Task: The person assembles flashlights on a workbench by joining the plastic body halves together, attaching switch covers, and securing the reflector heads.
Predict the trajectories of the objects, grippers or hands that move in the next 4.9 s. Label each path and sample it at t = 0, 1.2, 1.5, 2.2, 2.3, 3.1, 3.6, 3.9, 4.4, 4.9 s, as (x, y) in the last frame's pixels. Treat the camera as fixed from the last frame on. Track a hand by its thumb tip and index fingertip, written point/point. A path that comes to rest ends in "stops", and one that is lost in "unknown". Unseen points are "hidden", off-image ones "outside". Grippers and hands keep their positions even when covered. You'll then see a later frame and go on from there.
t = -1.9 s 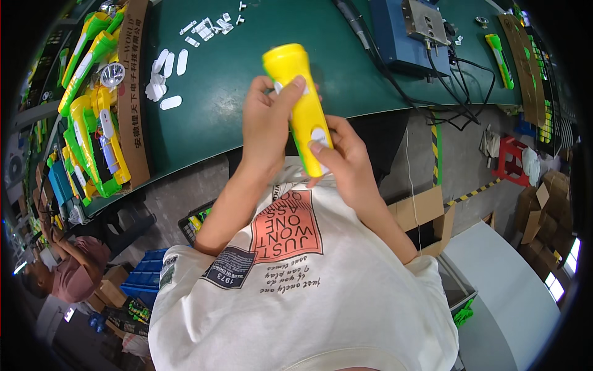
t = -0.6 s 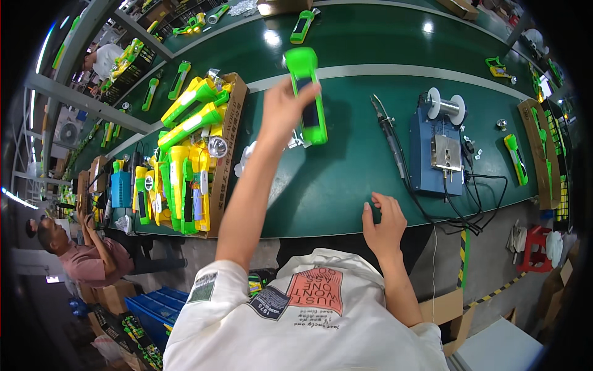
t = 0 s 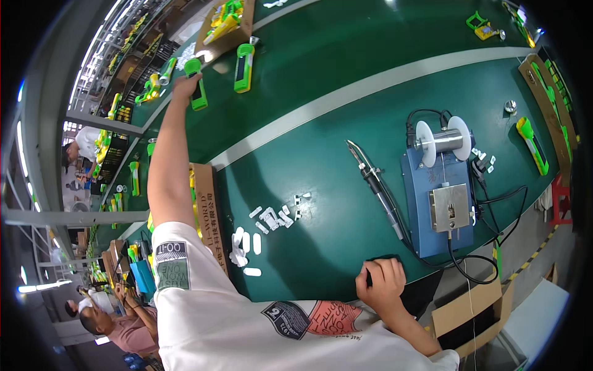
green and yellow flashlight: (196, 85) hidden hidden hidden hidden hidden hidden hidden (187, 118) (187, 118)
green and yellow flashlight: (483, 27) (483, 27) (483, 27) (465, 20) (468, 25) (468, 29) (471, 30) (479, 26) (457, 39) (295, 255)
left hand: (202, 77)/(197, 83) (401, 4)/outside (468, 26)/(455, 10) (462, 23)/outside (462, 30)/(444, 3) (457, 32)/(444, 22) (460, 33)/(445, 21) (464, 26)/(451, 14) (398, 39)/(378, 9) (295, 265)/(279, 257)
right hand: (368, 270)/(369, 264) (361, 295)/(364, 290) (351, 277)/(348, 274) (347, 281)/(344, 273) (348, 277)/(344, 273) (353, 276)/(350, 275) (352, 277)/(350, 278) (351, 272)/(349, 268) (346, 280)/(345, 278) (352, 304)/(350, 298)

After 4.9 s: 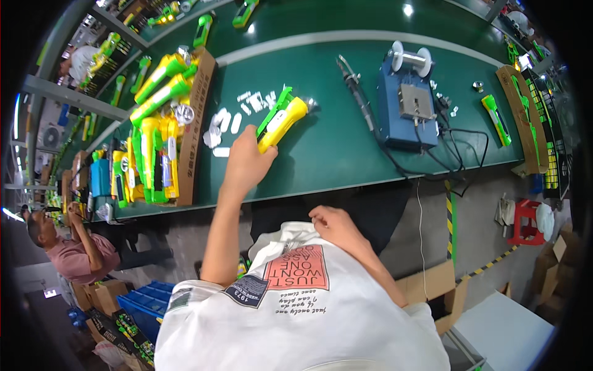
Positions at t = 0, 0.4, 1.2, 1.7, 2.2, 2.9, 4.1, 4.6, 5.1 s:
green and yellow flashlight: (280, 121) (293, 143) (316, 161) (327, 165) (331, 174) (325, 175) stops
small white rectangular insert: hidden hidden (256, 166) (256, 166) (256, 166) (308, 210) (310, 214) stops
left hand: (272, 147)/(257, 138) (293, 170)/(278, 156) (314, 192)/(305, 163) (327, 210)/(314, 178) (281, 190)/(283, 177) (294, 212)/(302, 204) (293, 222)/(301, 210) (298, 222)/(306, 213) (301, 220)/(305, 214)
right hand: (316, 220)/(314, 214) (305, 155)/(303, 150) (320, 150)/(309, 149) (322, 156)/(322, 148) (327, 180)/(327, 156) (320, 174)/(314, 167) (316, 175)/(316, 170) stops

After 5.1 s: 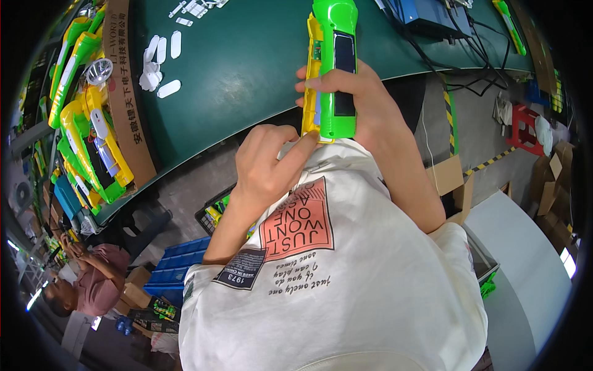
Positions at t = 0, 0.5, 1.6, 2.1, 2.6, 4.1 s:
green and yellow flashlight: (332, 72) (322, 74) (321, 81) (331, 82) (327, 85) (323, 92)
white oval side cover: (169, 89) (169, 89) (169, 89) (170, 88) (253, 92) (298, 79)
left hand: (305, 144)/(311, 136) (316, 152)/(314, 143) (318, 155)/(302, 129) (170, 90)/(163, 89) (257, 86)/(238, 99) (304, 82)/(293, 58)
right hand: (312, 82)/(311, 68) (306, 96)/(296, 76) (302, 113)/(302, 88) (314, 110)/(311, 83) (313, 115)/(305, 89) (312, 124)/(302, 81)

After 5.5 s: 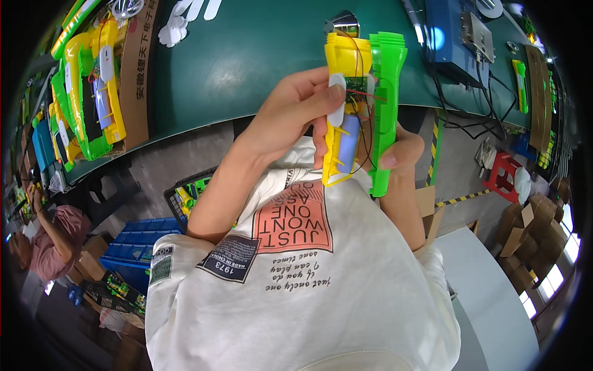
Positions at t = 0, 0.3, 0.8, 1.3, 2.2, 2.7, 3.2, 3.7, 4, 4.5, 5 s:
green and yellow flashlight: (363, 111) (363, 113) (361, 113) (348, 111) (346, 110) (328, 115) (303, 124) (300, 122) (299, 117) (312, 105) (328, 121)
white oval side cover: (336, 100) (341, 105) (349, 103) (336, 103) (336, 105) hidden hidden hidden hidden hidden hidden
left hand: (344, 93)/(356, 92) (345, 90)/(356, 92) (356, 89)/(359, 86) (339, 84)/(350, 83) (338, 90)/(349, 83) (328, 112)/(331, 98) (251, 101)/(298, 78) (200, 108)/(262, 66) (315, 115)/(302, 77) (332, 106)/(314, 81) (351, 123)/(333, 96)
right hand: (391, 164)/(327, 104) (398, 164)/(331, 101) (371, 160)/(330, 127) (351, 156)/(324, 119) (325, 140)/(326, 122) (308, 145)/(330, 122) (309, 167)/(338, 133) (325, 164)/(347, 132) (322, 164)/(341, 138) (343, 140)/(343, 120) (342, 162)/(340, 115)

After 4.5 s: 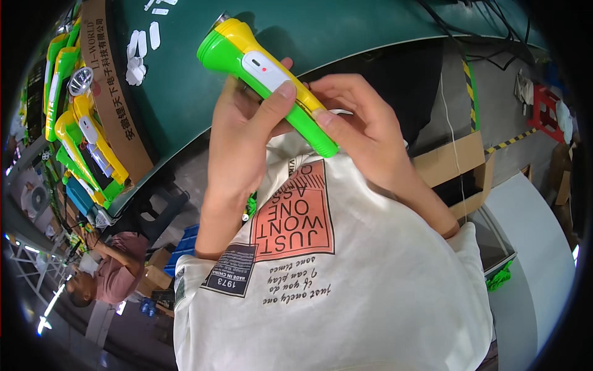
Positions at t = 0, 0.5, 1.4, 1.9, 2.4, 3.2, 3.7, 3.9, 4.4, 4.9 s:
green and yellow flashlight: (271, 87) (291, 98) (304, 94) (314, 95) (305, 96) (316, 109) (323, 116) (330, 118) (339, 130) (318, 128)
white oval side cover: hidden hidden hidden hidden hidden (322, 93) (347, 111) (355, 117) (362, 133) (345, 127)
left hand: (286, 81)/(272, 58) (310, 94)/(297, 66) (335, 109)/(311, 64) (340, 107)/(308, 59) (281, 86)/(295, 67) (280, 86)/(321, 60) (325, 89)/(339, 60) (351, 100)/(353, 72) (270, 43)/(343, 46) (270, 66)/(340, 67)
right hand: (322, 113)/(317, 89) (326, 139)/(309, 85) (333, 141)/(327, 67) (342, 131)/(329, 56) (328, 157)/(326, 86) (346, 130)/(304, 141) (340, 191)/(308, 155) (338, 184)/(315, 143) (347, 199)/(316, 152) (333, 192)/(301, 137)

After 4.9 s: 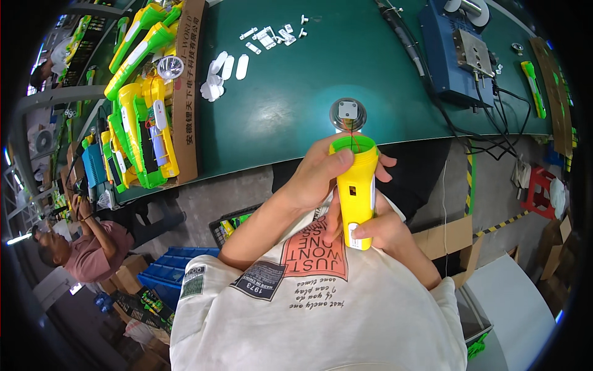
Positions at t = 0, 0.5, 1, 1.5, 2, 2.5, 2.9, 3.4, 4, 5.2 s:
green and yellow flashlight: (356, 190) (373, 183) (385, 179) (378, 174) (374, 173) (370, 179) (367, 181) (362, 178) stops
white oval side cover: (373, 193) (390, 186) (402, 177) (396, 167) (391, 167) (386, 174) (384, 175) (379, 172) (377, 169) (372, 170)
small white switch cap: hidden hidden hidden (370, 158) (367, 162) (364, 166) (362, 169) (356, 167) (354, 163) (348, 160)
left hand: (347, 143)/(378, 152) (277, 58)/(274, 58) (281, 40)/(275, 37) (359, 162)/(368, 149) (368, 160)/(372, 149) (376, 168)/(374, 137) (372, 155)/(381, 146) (365, 159)/(373, 153) (359, 158)/(378, 142) (352, 149)/(370, 143)
right hand: (353, 237)/(338, 194) (363, 228)/(352, 194) (376, 215)/(366, 183) (373, 207)/(360, 183) (367, 207)/(355, 183) (360, 214)/(354, 193) (359, 219)/(348, 196) (352, 211)/(345, 203) (350, 205)/(342, 195) (345, 208)/(341, 192)

